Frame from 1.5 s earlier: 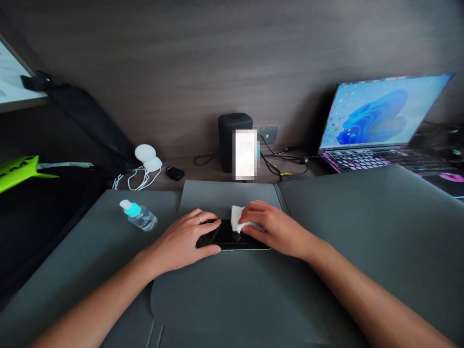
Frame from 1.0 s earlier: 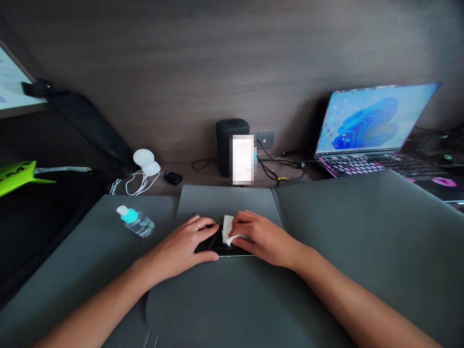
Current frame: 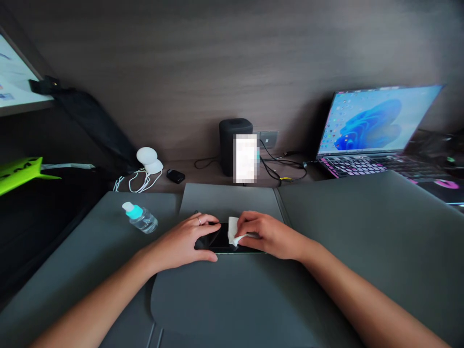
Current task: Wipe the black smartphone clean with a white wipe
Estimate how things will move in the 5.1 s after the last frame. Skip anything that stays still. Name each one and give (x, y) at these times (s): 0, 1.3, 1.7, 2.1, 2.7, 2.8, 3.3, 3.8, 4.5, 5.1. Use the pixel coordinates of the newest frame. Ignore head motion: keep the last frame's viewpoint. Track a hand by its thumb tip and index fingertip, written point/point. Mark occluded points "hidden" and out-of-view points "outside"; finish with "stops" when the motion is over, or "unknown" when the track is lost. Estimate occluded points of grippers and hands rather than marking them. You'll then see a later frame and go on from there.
white wipe: (234, 232) (226, 236) (235, 238) (239, 237) (236, 233) (234, 243) (241, 238) (236, 227) (234, 228) (241, 234)
left hand: (215, 255)/(225, 228) (215, 251)/(223, 233) (214, 251)/(223, 231) (215, 251)/(223, 231) (214, 251)/(221, 230) (214, 251)/(222, 230) (214, 251)/(221, 229) (214, 244)/(224, 229) (214, 248)/(223, 224) (215, 250)/(223, 225)
right hand: (239, 241)/(237, 244) (234, 241)/(232, 246) (240, 242)/(239, 248) (241, 239)/(241, 246) (243, 241)/(242, 247) (243, 248)/(241, 254) (242, 242)/(242, 248) (242, 235)/(241, 240) (241, 235)/(240, 239) (244, 238)/(244, 245)

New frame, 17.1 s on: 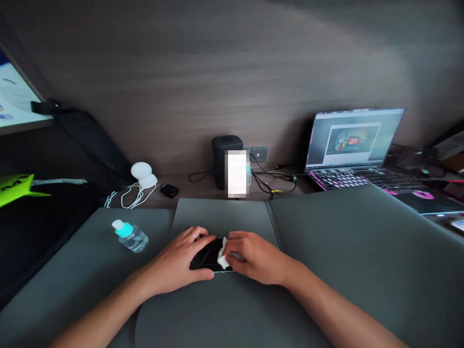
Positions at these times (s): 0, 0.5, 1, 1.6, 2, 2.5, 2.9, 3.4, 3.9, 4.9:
white wipe: (223, 254) (223, 251) (221, 256) (223, 250) (220, 252) (225, 247) (222, 257) (225, 243) (218, 253) (213, 248)
right hand: (232, 254)/(232, 262) (230, 255)/(229, 263) (230, 258)/(231, 266) (229, 255)/(229, 262) (230, 254)/(229, 261) (229, 253)/(226, 259) (228, 257)/(226, 264) (229, 249)/(225, 254) (225, 257)/(221, 259) (221, 259)/(214, 259)

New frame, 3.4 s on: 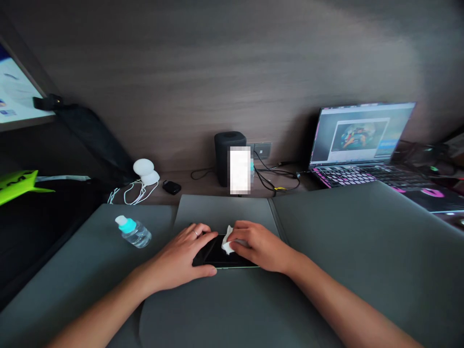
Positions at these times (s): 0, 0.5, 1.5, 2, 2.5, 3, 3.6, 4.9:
white wipe: (228, 241) (221, 251) (216, 246) (214, 254) (215, 253) (221, 250) (249, 262) (259, 258)
right hand: (232, 248)/(228, 252) (228, 255)/(224, 256) (224, 257)/(217, 257) (222, 263)/(213, 266) (228, 262)/(217, 265) (234, 256)/(227, 262) (242, 262)/(244, 268) (248, 251)/(243, 252)

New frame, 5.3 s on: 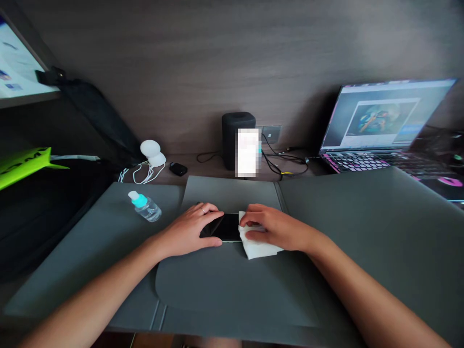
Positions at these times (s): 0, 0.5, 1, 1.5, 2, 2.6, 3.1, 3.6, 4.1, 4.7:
white wipe: (255, 238) (255, 230) (243, 230) (240, 230) (227, 227) (226, 224) (223, 232) (234, 229) (233, 220) (239, 227)
right hand: (249, 231)/(244, 230) (256, 243)/(244, 227) (244, 242)/(236, 230) (236, 232)/(231, 233) (230, 234)/(225, 233) (229, 235)/(221, 235) (231, 236)/(224, 237) (237, 235)/(230, 237) (238, 228)/(232, 230) (241, 231)/(235, 233)

